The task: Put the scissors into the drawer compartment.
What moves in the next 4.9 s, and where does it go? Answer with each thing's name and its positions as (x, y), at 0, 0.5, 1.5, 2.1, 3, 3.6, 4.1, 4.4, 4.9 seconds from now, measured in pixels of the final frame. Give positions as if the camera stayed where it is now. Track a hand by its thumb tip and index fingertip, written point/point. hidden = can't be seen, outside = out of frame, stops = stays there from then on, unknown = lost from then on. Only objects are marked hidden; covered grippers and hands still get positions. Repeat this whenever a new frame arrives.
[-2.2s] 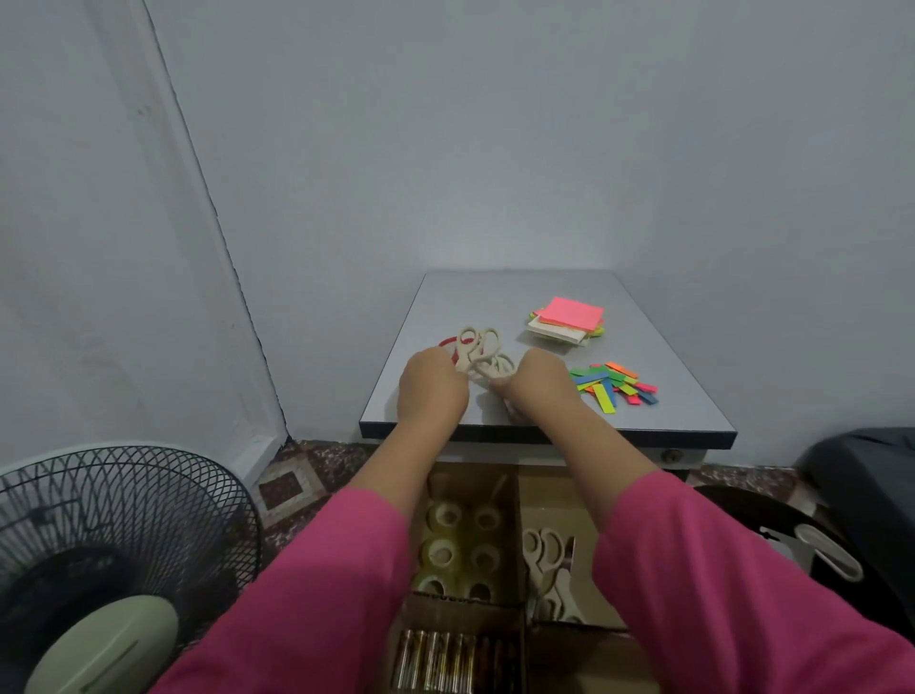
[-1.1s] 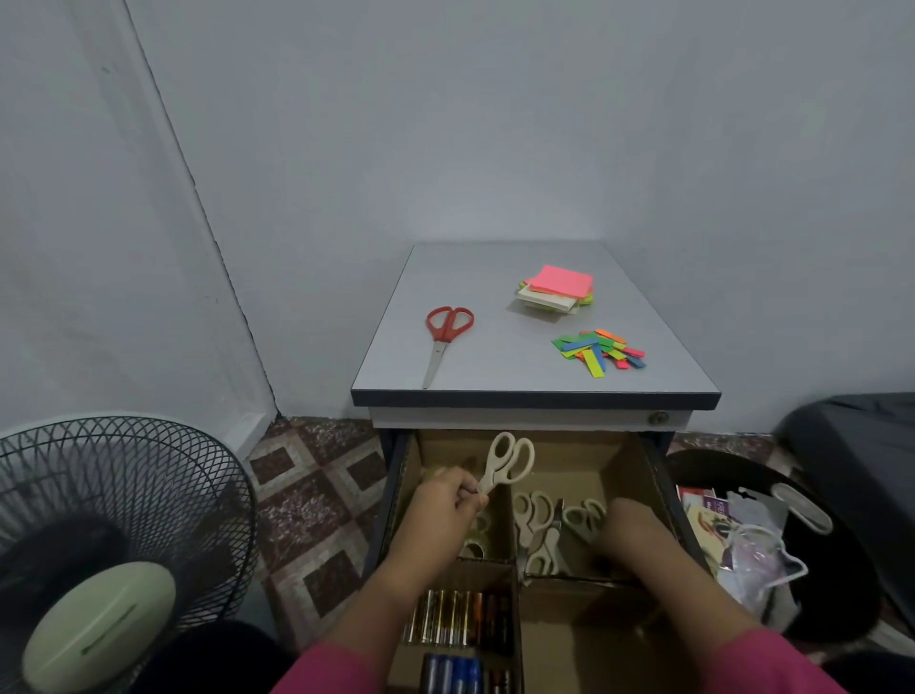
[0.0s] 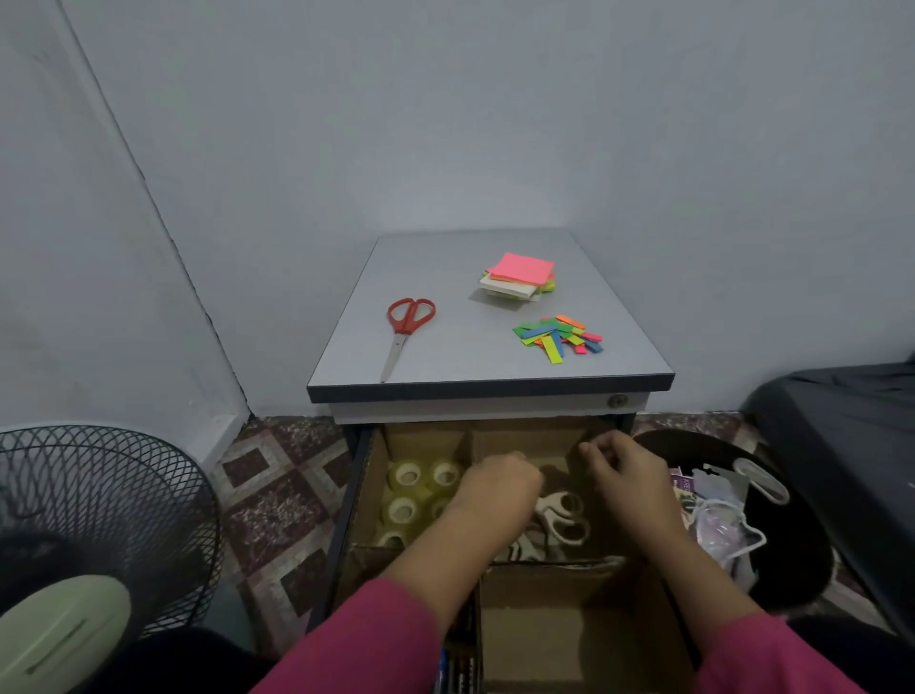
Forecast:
white-handled scissors: (549, 514) (565, 535) (556, 520) stops
red-handled scissors: (403, 331) (403, 331) (403, 331) (406, 317) (475, 428) (538, 485) (535, 487) (528, 491) (528, 491)
left hand: (516, 491)/(523, 487) (556, 499)/(559, 506) (475, 454)/(490, 437) (413, 331)/(409, 328) (464, 471)/(449, 479) (517, 510)/(521, 507) (518, 513)/(518, 504) (499, 406)/(496, 421) (400, 316)/(400, 329)
right hand: (586, 443)/(586, 453) (584, 445)/(587, 456) (575, 501)/(553, 471) (511, 381)/(508, 367) (579, 440)/(568, 432) (582, 444)/(573, 440) (579, 445)/(570, 443) (588, 440)/(579, 430) (557, 251)/(556, 241)

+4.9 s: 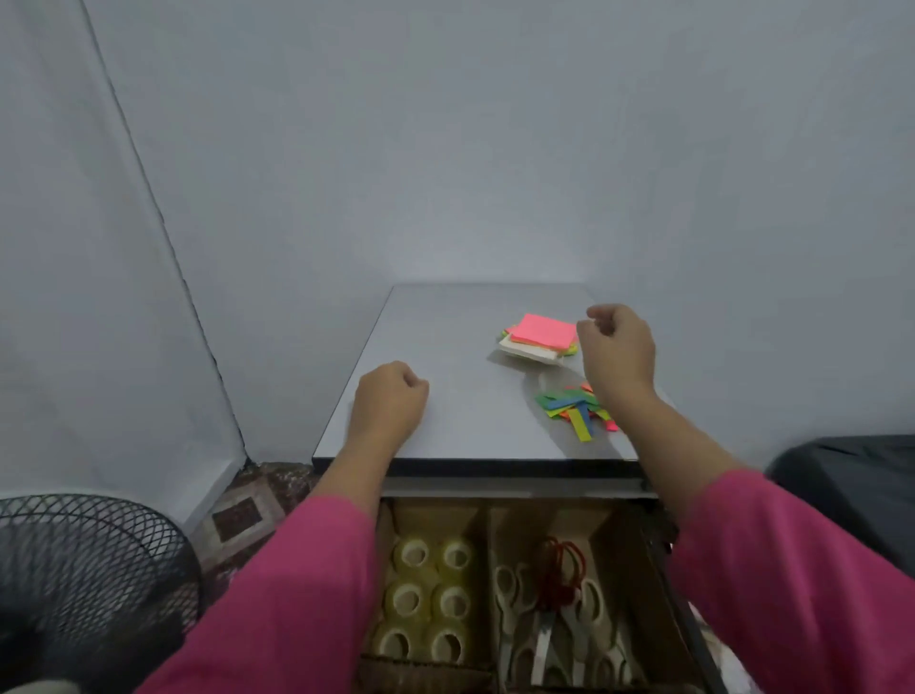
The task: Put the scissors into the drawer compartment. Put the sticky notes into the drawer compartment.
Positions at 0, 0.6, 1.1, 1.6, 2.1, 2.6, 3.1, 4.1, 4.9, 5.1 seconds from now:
pink sticky note pad: (543, 331) (518, 331) (468, 380) (478, 383) (458, 367) (436, 359) (527, 633) outside outside outside
white lined sticky note pad: (529, 349) (528, 351) (492, 404) (500, 411) (494, 401) (526, 383) (647, 691) outside outside outside
pink sticky note pad: hidden hidden (453, 403) (479, 411) stops
green sticky note pad: hidden hidden (432, 397) (440, 414) stops
left hand: (418, 381)/(418, 395) (421, 371)/(416, 387) (415, 369)/(413, 385) (434, 353)/(421, 383) (416, 352)/(420, 367) (393, 361)/(402, 354) (507, 685)/(509, 651) outside outside outside
right hand: (589, 320)/(587, 309) (502, 320)/(520, 338) (444, 370)/(454, 360) (494, 369)/(522, 384) (493, 392)/(518, 382) (543, 363)/(535, 358) (639, 624)/(614, 625) outside outside outside

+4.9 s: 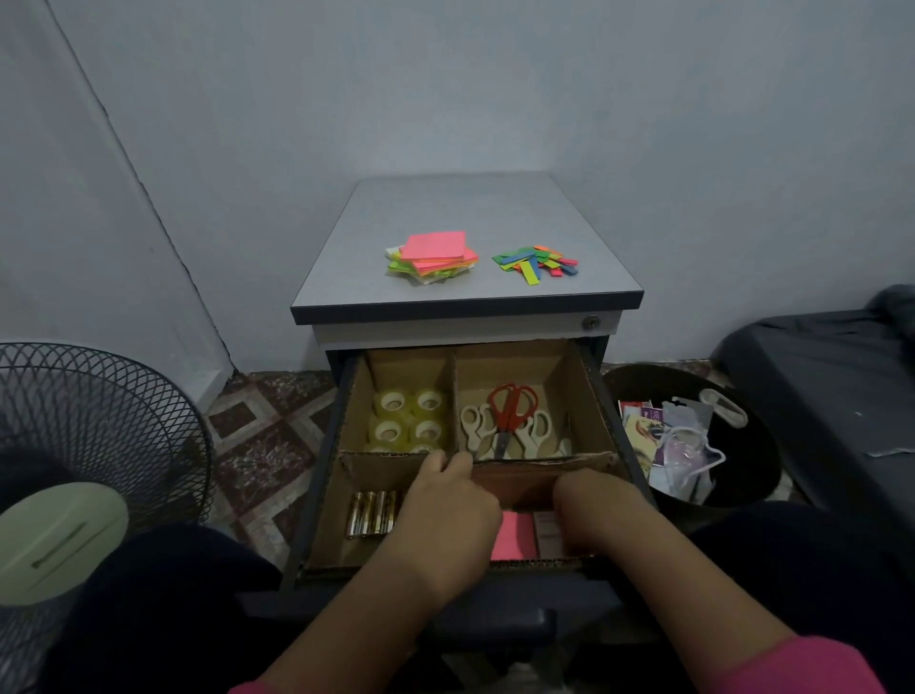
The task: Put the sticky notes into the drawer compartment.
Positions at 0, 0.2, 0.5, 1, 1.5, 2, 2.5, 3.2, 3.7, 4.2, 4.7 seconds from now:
pink sticky note pad: (435, 245) (435, 245) (435, 245) (435, 245) (435, 245) (435, 245) (435, 245) (435, 247) (391, 225) (426, 266) (497, 478)
pink sticky note pad: (445, 262) (445, 262) (445, 262) (445, 262) (445, 262) (445, 262) (445, 262) (443, 267) (451, 248) (504, 280) (597, 501)
left hand: (476, 508)/(487, 508) (480, 512)/(488, 522) (488, 507)/(505, 514) (481, 496)/(509, 492) (533, 515)/(483, 534) (521, 458)/(512, 484) (392, 227)/(391, 241) (418, 240)/(398, 248) (368, 226)/(371, 236) (399, 266)/(403, 264) (481, 439)/(500, 432)
right hand: (567, 523)/(561, 514) (562, 533)/(559, 519) (563, 542)/(560, 525) (531, 540)/(546, 522) (553, 540)/(554, 525) (518, 474)/(526, 483) (478, 239)/(479, 243) (468, 244)/(471, 249) (482, 241)/(477, 237) (521, 290)/(516, 246) (621, 467)/(591, 459)

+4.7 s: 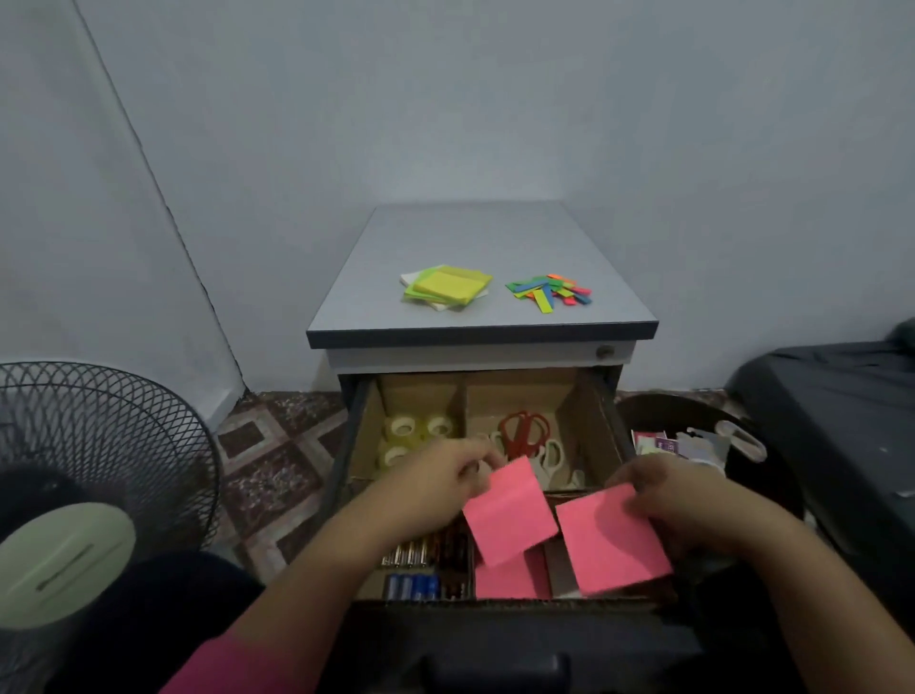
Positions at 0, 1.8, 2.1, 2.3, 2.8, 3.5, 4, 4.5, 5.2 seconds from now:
pink sticky note pad: (509, 511) hidden (516, 571) stops
pink sticky note pad: (612, 538) (572, 567) (587, 570) (587, 570) (587, 570) (587, 570) (587, 570) hidden hidden
green sticky note pad: (436, 289) (436, 289) (436, 289) (436, 289) (436, 289) (416, 263) (449, 385) (511, 507) (551, 585)
yellow sticky note pad: (452, 283) (452, 283) (452, 283) (452, 283) (446, 279) (470, 265) (548, 412) (594, 555) (591, 555)
right hand: (637, 503)/(605, 494) (587, 539)/(583, 536) (582, 539)/(579, 535) (537, 449)/(539, 468) (480, 270)/(490, 286) (506, 260)/(508, 256) (576, 392)/(570, 390) (618, 522)/(604, 517) (612, 536)/(616, 531)

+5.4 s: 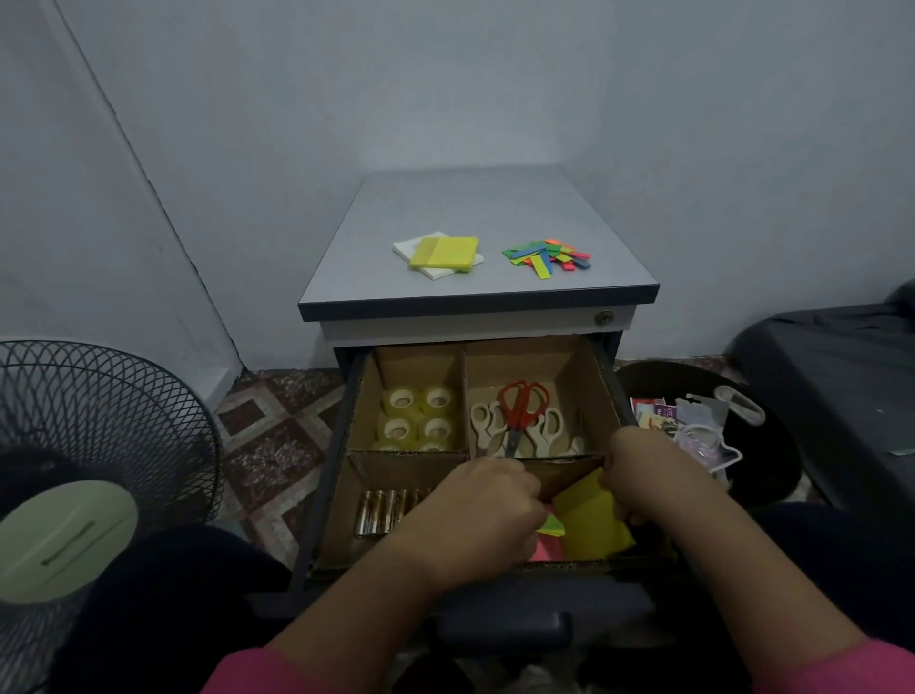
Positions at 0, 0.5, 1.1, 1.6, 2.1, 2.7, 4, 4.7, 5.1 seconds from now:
green sticky note pad: (549, 525) (535, 543) (532, 531) (533, 531) (533, 531) (533, 531) (509, 530) stops
yellow sticky note pad: (590, 518) (583, 522) (569, 532) (568, 531) (566, 531) (567, 530) (587, 527) stops
yellow sticky note pad: (445, 252) (445, 252) (445, 252) (445, 252) (445, 252) (445, 252) (436, 253) (430, 266) (449, 287)
white sticky note pad with small print: (422, 252) (422, 252) (422, 252) (422, 252) (422, 252) (422, 252) (418, 254) (395, 244) (389, 268)
left hand: (526, 532)/(511, 541) (525, 538)/(531, 527) (521, 525)/(539, 536) (520, 525)/(533, 533) (520, 522)/(525, 522) (522, 522)/(536, 523) (400, 246)/(390, 249) (364, 235)/(356, 239) (350, 252)/(348, 265)
right hand: (617, 486)/(617, 486) (617, 473)/(605, 485) (589, 528)/(579, 515) (584, 528)/(573, 510) (577, 531)/(562, 509) (574, 533)/(556, 509) (444, 244)/(460, 244) (419, 268)/(454, 249) (436, 287)/(475, 260)

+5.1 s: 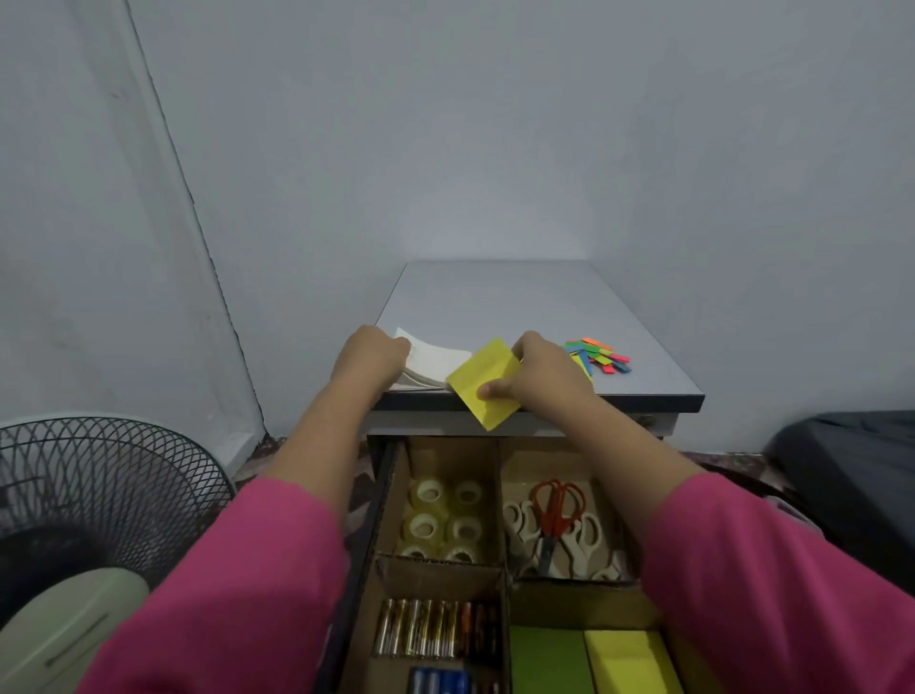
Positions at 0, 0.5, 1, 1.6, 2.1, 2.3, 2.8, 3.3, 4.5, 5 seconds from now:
yellow sticky note pad: (489, 384) (518, 410) (585, 552) (641, 653) (633, 664) (624, 671) (607, 666) (618, 669) hidden hidden
white sticky note pad with small print: (430, 361) (428, 376) (499, 519) (507, 533) (515, 539) (515, 539) (518, 550) (565, 646) (575, 663) (576, 664)
left hand: (395, 344)/(392, 358) (406, 377)/(370, 369) (478, 536)/(465, 479) (476, 554)/(467, 493) (481, 559)/(476, 495) (481, 559)/(476, 495) (486, 565)/(482, 503) (548, 639)/(535, 582) (556, 637)/(557, 648) (542, 627)/(540, 637)
right hand: (477, 384)/(515, 358) (520, 389)/(536, 395) (593, 527)/(587, 516) (680, 620)/(672, 633) (674, 626)/(659, 633) (643, 648)/(640, 645) (598, 691)/(618, 651) (631, 665)/(629, 679) (610, 667)/(620, 658) (623, 654)/(626, 644)

